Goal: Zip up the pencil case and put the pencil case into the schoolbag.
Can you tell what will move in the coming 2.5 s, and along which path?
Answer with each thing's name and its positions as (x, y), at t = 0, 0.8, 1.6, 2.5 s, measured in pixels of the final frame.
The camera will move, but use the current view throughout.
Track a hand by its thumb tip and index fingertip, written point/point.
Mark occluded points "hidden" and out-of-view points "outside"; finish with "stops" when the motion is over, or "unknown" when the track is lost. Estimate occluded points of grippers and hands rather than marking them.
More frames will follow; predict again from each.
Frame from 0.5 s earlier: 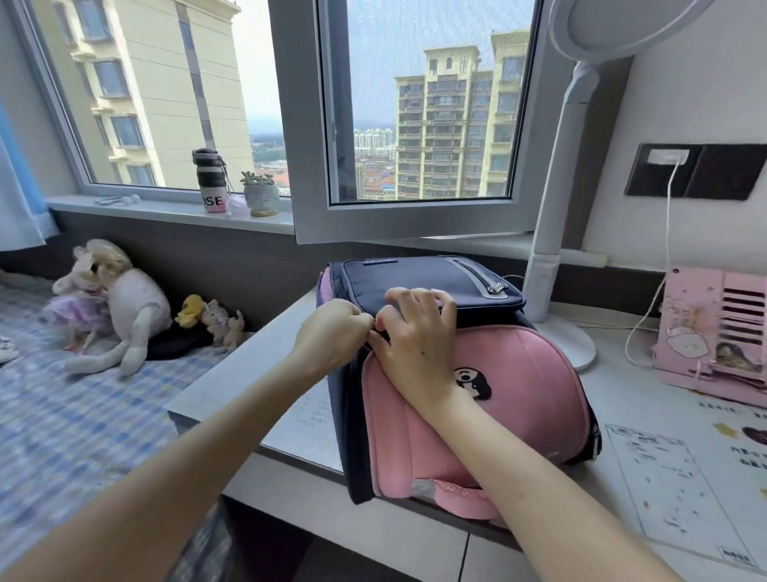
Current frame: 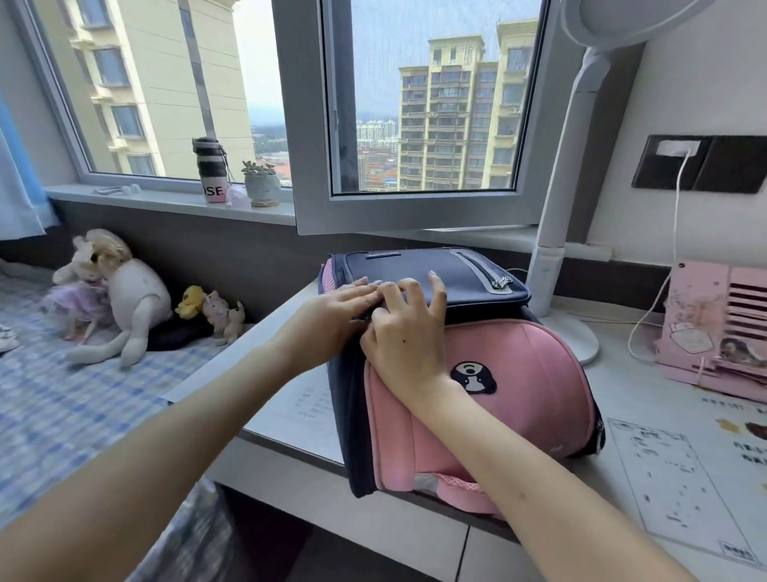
pink and navy schoolbag: (458, 366) (454, 361) (452, 367) (344, 344)
left hand: (360, 324)/(380, 290) (378, 320)/(381, 309) (364, 322)/(387, 308) (328, 342)/(318, 308)
right hand: (382, 328)/(382, 318) (429, 334)/(439, 355) (535, 306)/(543, 324) (397, 357)/(419, 342)

